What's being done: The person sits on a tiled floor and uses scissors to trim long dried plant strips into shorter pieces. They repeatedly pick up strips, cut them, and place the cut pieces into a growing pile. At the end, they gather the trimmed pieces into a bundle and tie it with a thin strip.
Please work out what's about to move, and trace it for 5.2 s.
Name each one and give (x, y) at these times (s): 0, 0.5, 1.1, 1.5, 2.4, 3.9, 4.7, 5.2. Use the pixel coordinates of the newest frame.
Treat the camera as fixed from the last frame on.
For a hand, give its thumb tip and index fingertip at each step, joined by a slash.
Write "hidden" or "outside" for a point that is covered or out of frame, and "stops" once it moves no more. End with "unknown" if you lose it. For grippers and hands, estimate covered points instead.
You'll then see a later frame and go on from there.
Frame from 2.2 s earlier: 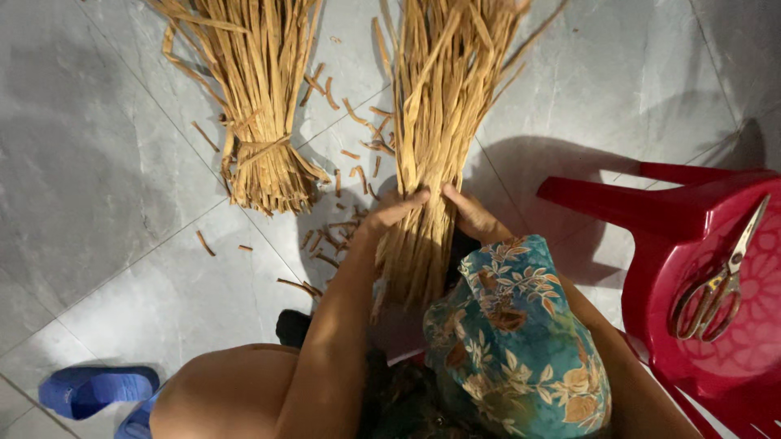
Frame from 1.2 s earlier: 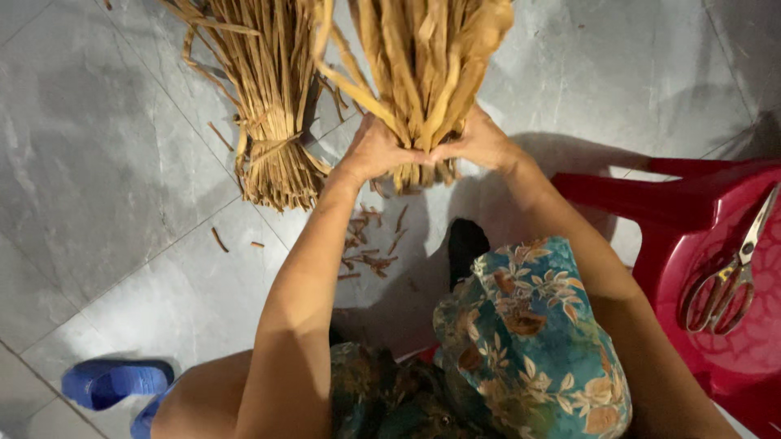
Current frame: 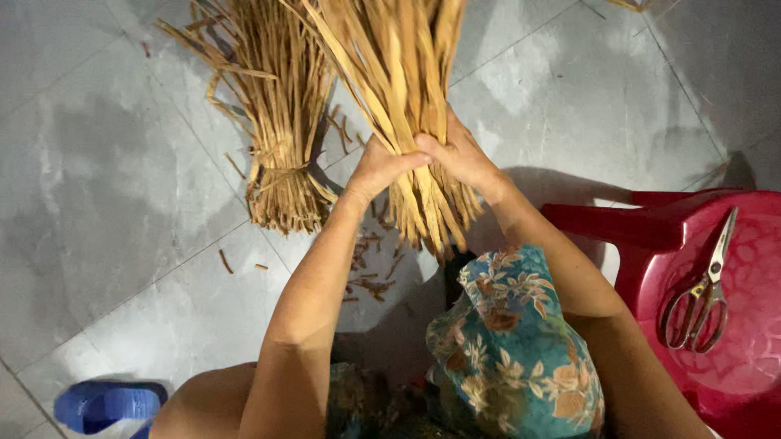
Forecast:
bundle of wide pale dried strips: (403, 98) (259, 142) (139, 238) (141, 242) (153, 245) (214, 176) (299, 202) (350, 225)
single long pale dried strip: hidden hidden hidden (218, 270) (272, 193) (317, 211) (335, 291) (329, 345)
left hand: (427, 161)/(420, 129) (302, 185)/(302, 117) (216, 263)/(196, 203) (213, 266)/(207, 208) (184, 277)/(179, 218) (269, 228)/(150, 170) (300, 272)/(255, 229) (321, 285)/(287, 221)
right hand: (417, 141)/(426, 96) (290, 177)/(269, 109) (188, 268)/(183, 206) (197, 259)/(211, 254) (249, 178)/(250, 165) (284, 196)/(261, 197) (320, 287)/(308, 274) (339, 371)/(313, 351)

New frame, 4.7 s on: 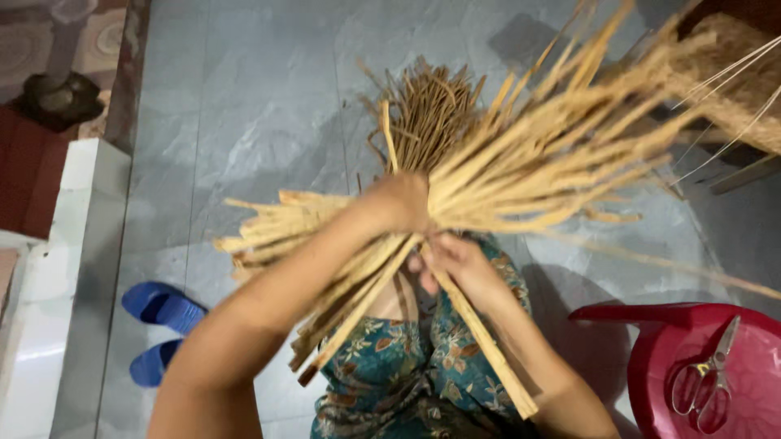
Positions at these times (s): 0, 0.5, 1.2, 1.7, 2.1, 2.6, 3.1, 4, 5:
bundle of wide pale dried strips: (458, 195) (472, 224) (491, 237) (489, 236) (485, 241) (474, 235) (467, 254) (484, 234) (470, 262)
single long pale dried strip: (433, 266) (440, 266) (430, 226) (434, 239) (420, 252) (428, 234) (429, 250) (425, 251) (418, 278)
left hand: (432, 233)/(418, 201) (430, 254)/(439, 205) (422, 225)/(425, 212) (429, 269)/(427, 224) (432, 271)/(426, 236) (429, 262)/(427, 249) (437, 260)/(431, 247) (422, 264)/(420, 254) (421, 275)/(407, 255)
right hand: (430, 255)/(421, 248) (438, 285)/(424, 269) (424, 237)/(424, 223) (439, 228)/(427, 224) (429, 246)/(421, 243) (434, 277)/(401, 252) (462, 242)/(436, 230) (440, 236)/(438, 225) (424, 259)/(431, 253)

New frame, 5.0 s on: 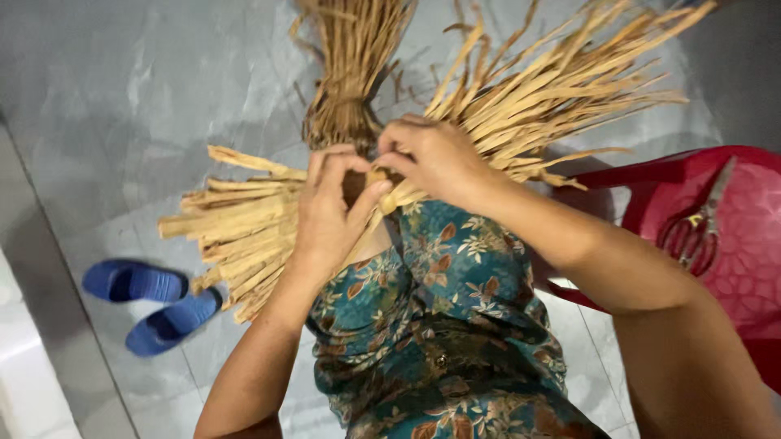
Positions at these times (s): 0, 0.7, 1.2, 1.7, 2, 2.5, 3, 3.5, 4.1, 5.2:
bundle of wide pale dried strips: (439, 152) (451, 168) (409, 165) (403, 162) (403, 159) (402, 163) (417, 168) (402, 165) (382, 159) (375, 41)
single long pale dried strip: (381, 189) (388, 204) (355, 207) (350, 198) (359, 202) (364, 207) (370, 204) (365, 206) (350, 184) (380, 49)
left hand: (382, 186)/(359, 168) (371, 197)/(380, 185) (348, 193)/(351, 174) (352, 178)/(346, 172) (358, 187)/(349, 184) (367, 207)/(361, 186) (373, 213)/(362, 198) (350, 203)/(343, 193) (349, 234)/(316, 170) (371, 109)/(329, 68)
right hand: (383, 162)/(390, 151) (405, 189)/(406, 180) (365, 206)/(383, 175) (368, 179)/(366, 155) (368, 193)/(349, 171) (383, 199)/(376, 156) (385, 206)/(375, 163) (395, 210)/(390, 171) (457, 136)/(448, 126) (505, 103)/(491, 106)

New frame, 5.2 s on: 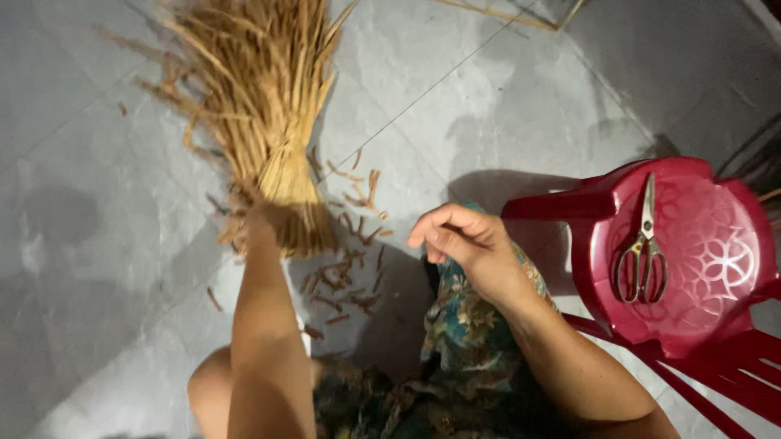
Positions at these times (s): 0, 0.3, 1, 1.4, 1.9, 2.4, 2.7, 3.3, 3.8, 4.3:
bundle of wide pale dried strips: (281, 134) (268, 143) (262, 173) (243, 167) stops
single long pale dried strip: (288, 149) (274, 171) (282, 211) hidden hidden hidden hidden hidden (247, 316) (247, 316)
bunch of thin white reeds: hidden hidden outside outside outside outside (339, 51) (233, 146) (323, 131) (334, 141)
left hand: (302, 210)/(244, 188) (287, 228)/(224, 213) (280, 223)/(223, 211) (327, 181)/(325, 163) (322, 191)/(322, 175) (320, 193)/(320, 174) (308, 145)/(313, 115) (274, 179)/(292, 156) (338, 209)/(354, 187) (318, 212)/(337, 209)
right hand: (428, 233)/(417, 240) (425, 237)/(414, 245) (442, 205)/(429, 204) outside/(601, 1) outside outside (341, 98)/(336, 118) (330, 153)/(318, 141) (319, 134)/(320, 132) (415, 79)/(397, 94)

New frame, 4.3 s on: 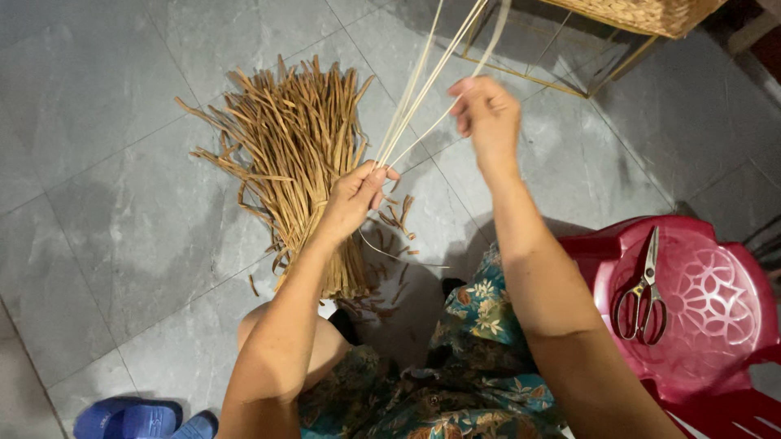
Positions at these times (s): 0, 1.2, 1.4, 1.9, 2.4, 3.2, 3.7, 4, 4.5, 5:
bunch of thin white reeds: (406, 116) (408, 126) (408, 132) (329, 133) (288, 150) (226, 153) (232, 154) (226, 152) (251, 143) (260, 138)
left hand: (382, 173)/(395, 180) (360, 187)/(369, 191) (337, 204)/(347, 210) (344, 160)/(356, 154) (278, 144)/(275, 121) (222, 147)/(210, 130) (225, 147)/(211, 131) (227, 147)/(215, 129) (252, 141)/(242, 120) (272, 138)/(270, 119)
right hand: (469, 83)/(455, 95) (543, 58)/(529, 67) (614, 65)/(595, 71) (413, 126)/(388, 135) (360, 192)/(355, 190) (436, 127)/(420, 132) (425, 130)/(412, 136) (420, 146)/(410, 143) (395, 172)/(396, 174) (390, 176)/(384, 149)

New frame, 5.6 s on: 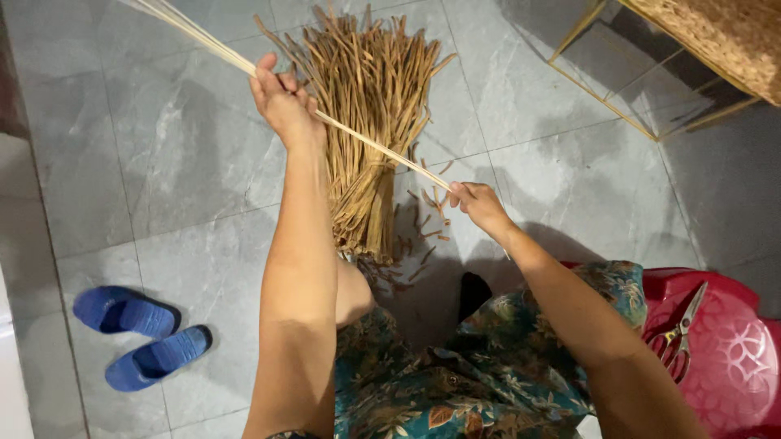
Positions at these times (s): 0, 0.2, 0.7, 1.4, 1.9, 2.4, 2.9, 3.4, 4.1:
bundle of wide pale dried strips: (369, 137) (369, 137) (369, 137) (364, 136) (367, 156) (405, 101) (397, 99) (362, 113) (340, 149)
tied bundle of thin brown dried strips: hidden hidden hidden (323, 130) (327, 153) (380, 104) (365, 107) (332, 119) (305, 136)
single long pale dried strip: (378, 165) (378, 165) (378, 165) (370, 162) (372, 183) (414, 87) (404, 82) (356, 93) (336, 124)
bunch of thin white reeds: (299, 104) (304, 99) (493, 126) (573, 100) (700, 121) outside outside (677, 292) (512, 71)
metal scissors: (681, 330) (681, 330) (681, 330) (681, 330) (681, 330) (681, 330) (681, 330) (649, 320) (500, 137)
left hand: (260, 67)/(273, 56) (271, 64)/(287, 51) (361, 100)/(361, 96) (374, 198)/(343, 189) (371, 219)/(340, 204) (389, 138)/(402, 127) (386, 127)/(399, 122) (361, 139)/(373, 140) (331, 177)/(344, 190)
right hand: (454, 181)/(454, 201) (442, 182)/(427, 193) (495, 121)/(478, 140) (570, 98)/(547, 107) (699, 124)/(679, 99) outside (767, 333)/(772, 331) (634, 333)/(656, 330) (487, 149)/(489, 137)

